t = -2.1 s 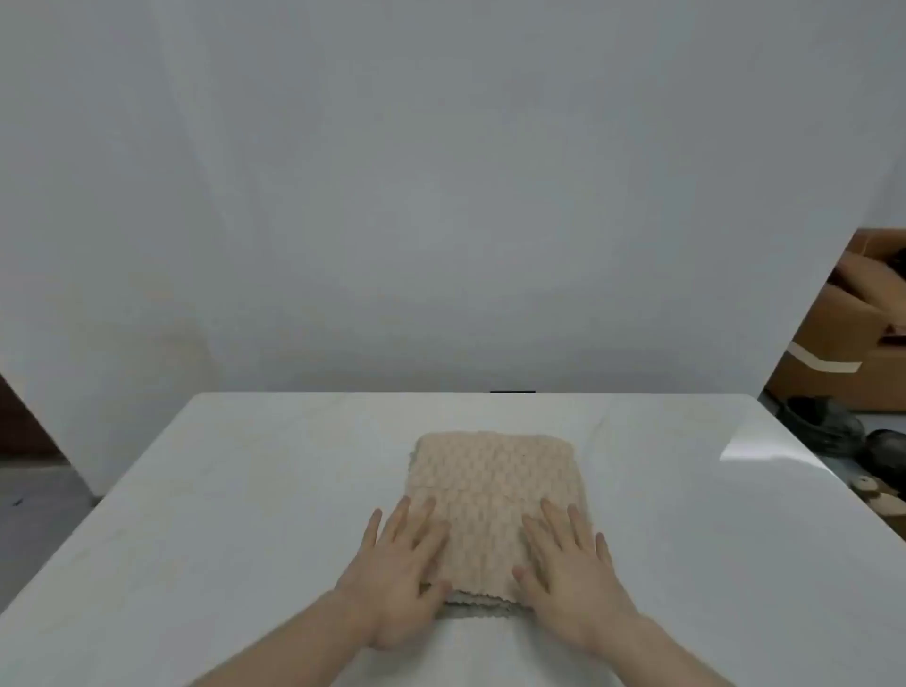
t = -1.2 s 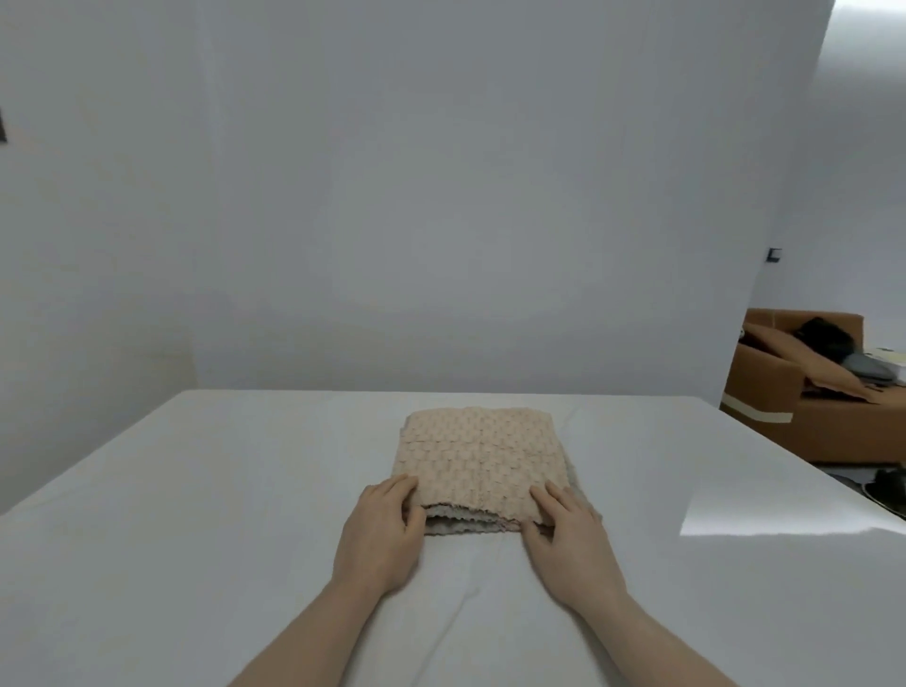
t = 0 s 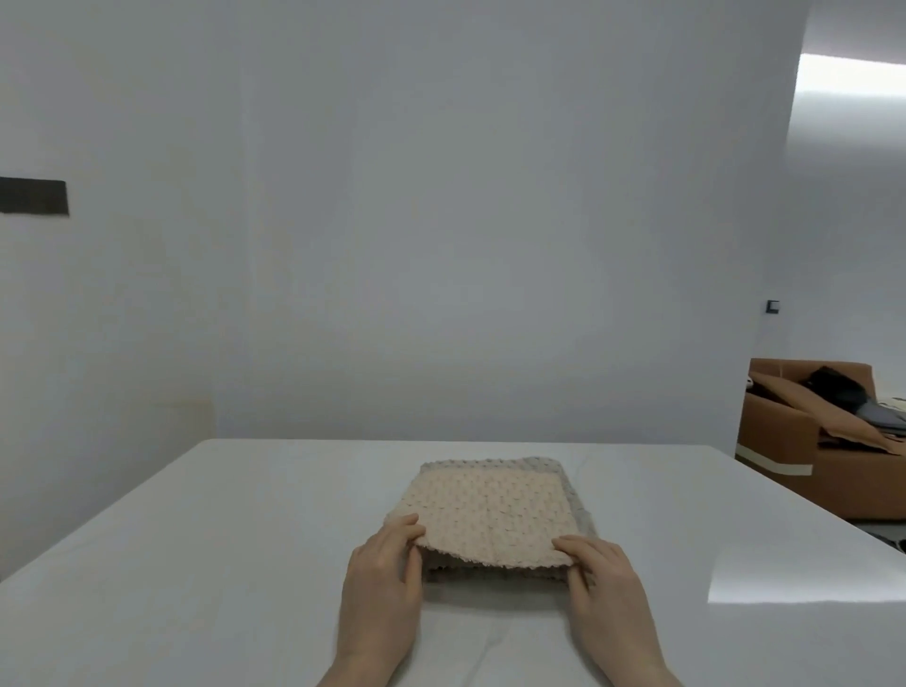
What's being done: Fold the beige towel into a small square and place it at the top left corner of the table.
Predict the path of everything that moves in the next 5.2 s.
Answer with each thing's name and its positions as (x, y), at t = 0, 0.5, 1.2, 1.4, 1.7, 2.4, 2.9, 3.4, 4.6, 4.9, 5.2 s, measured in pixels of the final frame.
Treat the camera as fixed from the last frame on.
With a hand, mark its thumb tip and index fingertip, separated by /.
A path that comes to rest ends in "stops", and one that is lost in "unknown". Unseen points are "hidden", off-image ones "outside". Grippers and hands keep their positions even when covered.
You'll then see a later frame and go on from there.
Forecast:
beige towel: (490, 513) (473, 554) (396, 671) outside outside (409, 680) (413, 644) (411, 639) (412, 670) (414, 673) (440, 667)
left hand: (411, 556)/(425, 533) (362, 555)/(372, 546) (280, 453)/(272, 475) (291, 522)/(298, 537) (305, 556)/(321, 561) (318, 549)/(322, 565) (321, 543)/(329, 522) (303, 562)/(313, 563) (259, 683)/(299, 681) (285, 671)/(297, 658) (435, 647)/(434, 584)
right hand: (578, 578)/(554, 549) (575, 567)/(555, 545) (514, 465)/(505, 460) (512, 524)/(495, 530) (506, 549)/(489, 554) (501, 555)/(503, 581) (515, 543)/(505, 541) (517, 580)/(507, 572) outside (526, 680)/outside (510, 672)/(516, 602)

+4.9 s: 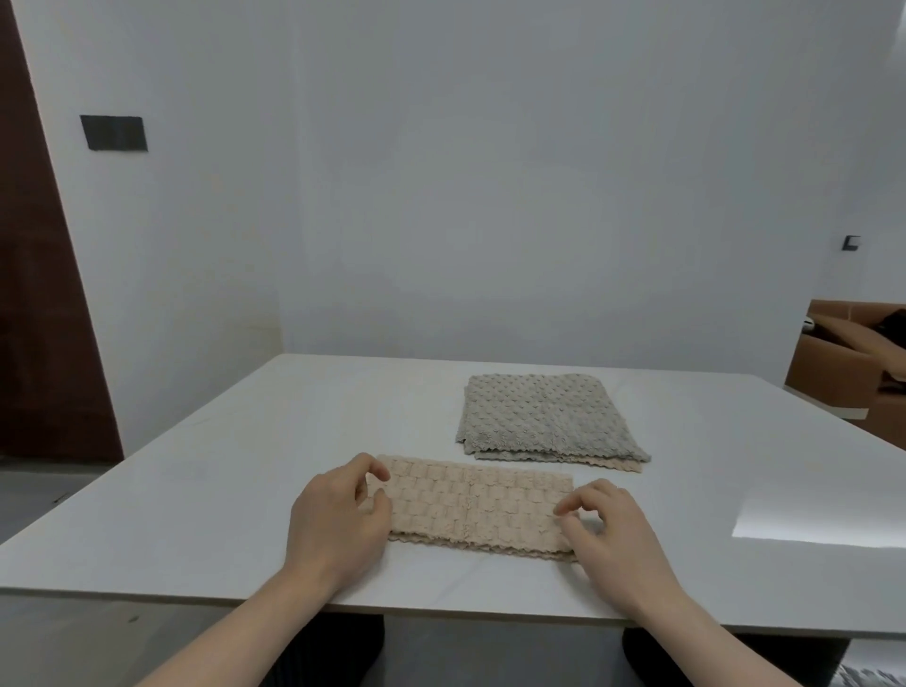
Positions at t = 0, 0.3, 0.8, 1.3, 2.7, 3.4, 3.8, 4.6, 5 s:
beige towel: (473, 506) (492, 508) (479, 502) (479, 502) (469, 502) (470, 503) (473, 496) (424, 494) (426, 489)
left hand: (376, 496)/(385, 486) (489, 489)/(487, 451) (504, 514)/(491, 469) (448, 487)/(433, 454) (400, 484)/(388, 457) (395, 480)/(386, 453) (392, 474)/(383, 446) (396, 457)/(397, 478) (398, 471)/(393, 476)
right hand: (563, 518)/(558, 524) (549, 514)/(556, 470) (524, 492)/(529, 455) (525, 498)/(539, 464) (563, 495)/(569, 501) (567, 483)/(587, 455) (542, 420)/(568, 402) (463, 454)/(459, 435) (462, 473)/(467, 442)

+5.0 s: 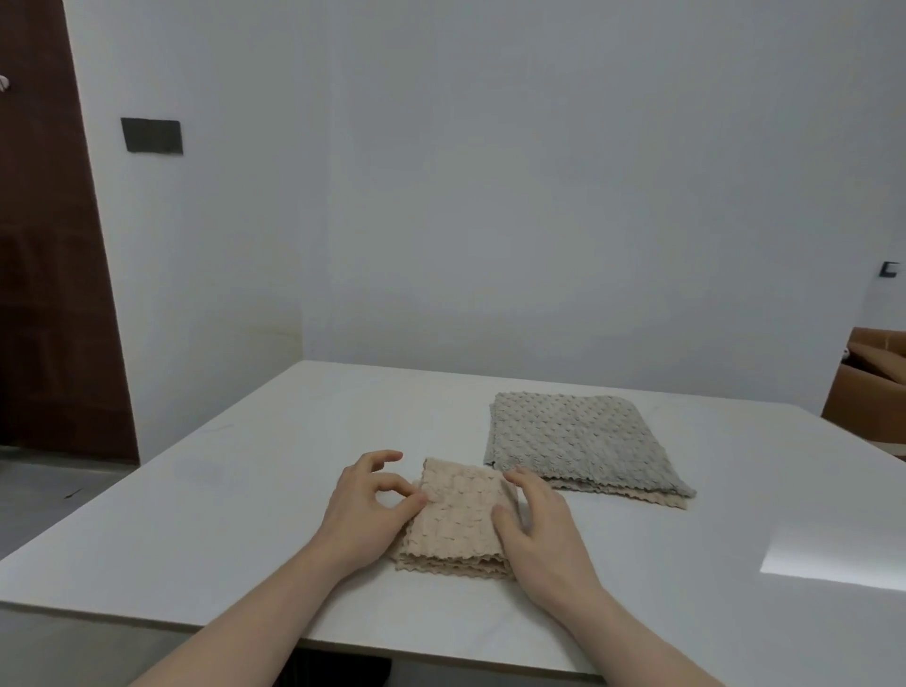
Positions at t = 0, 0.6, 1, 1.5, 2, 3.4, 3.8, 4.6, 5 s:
beige towel: (459, 517) (465, 522) (465, 522) (465, 522) (465, 522) (458, 515) (469, 417) (474, 331) (410, 341)
left hand: (428, 495)/(423, 501) (447, 517)/(440, 475) (448, 520)/(440, 475) (450, 515)/(434, 472) (427, 520)/(420, 479) (418, 515)/(420, 502) (442, 414)/(443, 418) (430, 320)/(426, 318) (365, 330)/(364, 318)
right hand: (498, 503)/(503, 468) (479, 521)/(496, 481) (482, 522)/(503, 483) (489, 534)/(511, 496) (492, 535)/(512, 497) (488, 531)/(512, 489) (480, 438)/(498, 443) (497, 339)/(491, 337) (425, 349)/(433, 347)

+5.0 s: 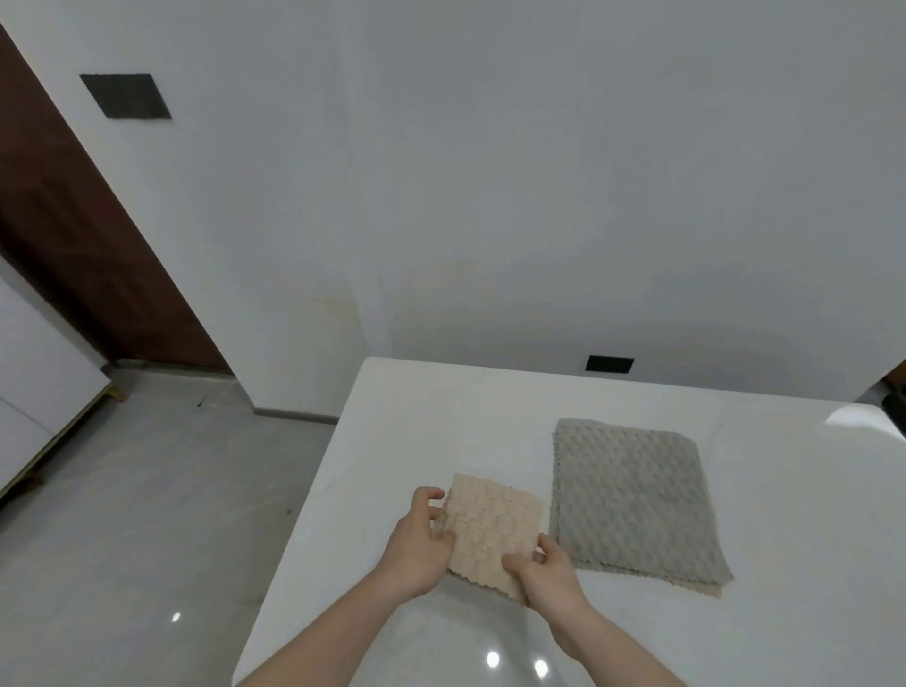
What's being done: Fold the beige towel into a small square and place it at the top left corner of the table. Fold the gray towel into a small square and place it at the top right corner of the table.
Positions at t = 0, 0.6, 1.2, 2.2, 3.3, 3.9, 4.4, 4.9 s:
beige towel: (491, 534) (450, 515) (443, 466) (458, 401) stops
left hand: (450, 527)/(445, 494) (404, 504)/(416, 484) (408, 441)/(406, 438) (419, 392)/(437, 375) (388, 435)/(422, 407) (386, 474)/(416, 433) (446, 573)/(471, 513) (468, 590)/(490, 526)
right hand: (508, 564)/(512, 541) (460, 535)/(470, 527) (446, 488)/(456, 482) (454, 421)/(483, 404) (427, 454)/(448, 425) (464, 515)/(485, 470) (567, 610)/(583, 547) (605, 645)/(623, 579)

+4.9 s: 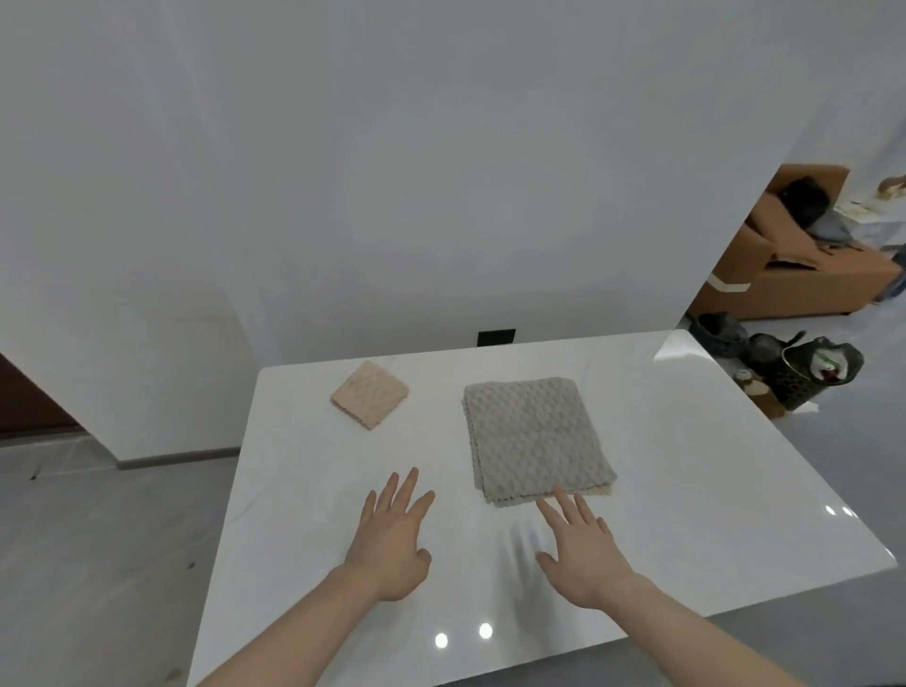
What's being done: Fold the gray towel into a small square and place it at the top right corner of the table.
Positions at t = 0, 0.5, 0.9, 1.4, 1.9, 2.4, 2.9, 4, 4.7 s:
gray towel: (535, 436) (535, 436) (535, 436) (535, 436) (532, 438) (534, 436) (534, 434) (554, 495) (586, 575)
left hand: (420, 543)/(428, 483) (503, 536)/(494, 482) (545, 528)/(541, 485) (523, 492)/(517, 459) (519, 492)/(518, 466) (504, 488)/(510, 475) (496, 489)/(503, 479) (511, 547)/(515, 551) (539, 569)/(518, 576)
right hand: (539, 546)/(543, 492) (606, 527)/(593, 478) (625, 516)/(612, 471) (570, 482)/(567, 449) (561, 494)/(562, 459) (580, 486)/(572, 469) (589, 475)/(577, 467) (607, 537)/(605, 540) (692, 536)/(679, 526)

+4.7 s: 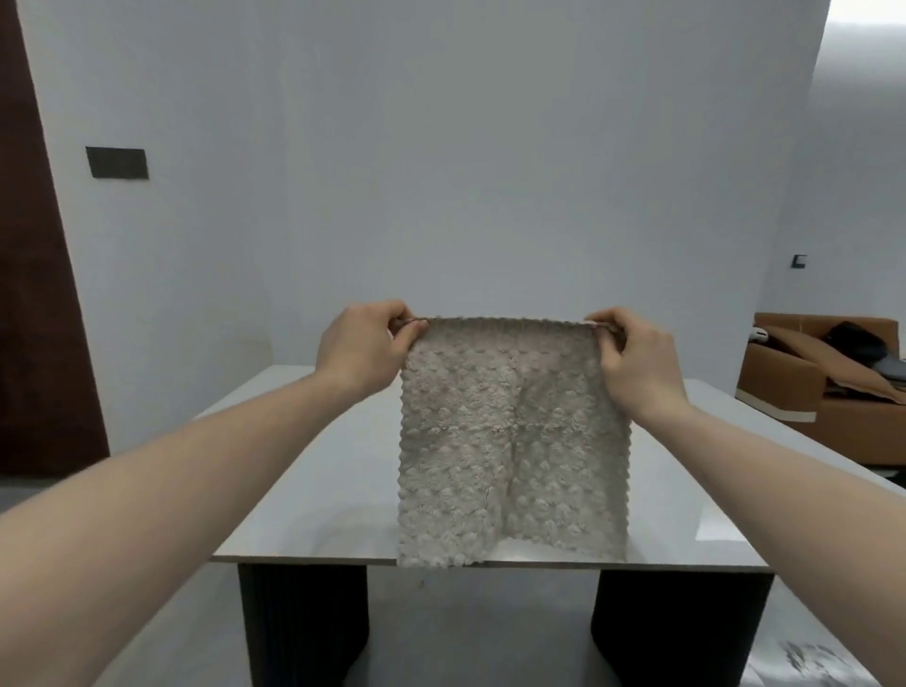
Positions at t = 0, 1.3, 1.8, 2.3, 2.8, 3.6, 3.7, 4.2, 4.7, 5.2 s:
gray towel: (512, 436) (509, 476) (512, 490) (511, 499) (510, 501) (510, 488) stops
left hand: (423, 317)/(406, 336) (438, 405)/(439, 418) (416, 451)/(433, 453) (416, 502)/(433, 509) (412, 514)/(433, 525) (520, 497)/(515, 462) (524, 505)/(514, 468) (506, 487)/(485, 457) (459, 482)/(437, 455) (443, 483)/(421, 456)
right hand: (601, 330)/(587, 324) (574, 418)/(563, 417) (589, 465)/(583, 467) (603, 515)/(599, 516) (597, 530)/(599, 532) (539, 484)/(544, 454) (532, 492)/(544, 462) (534, 487)/(547, 458) (540, 489)/(559, 460) (553, 477)/(580, 465)

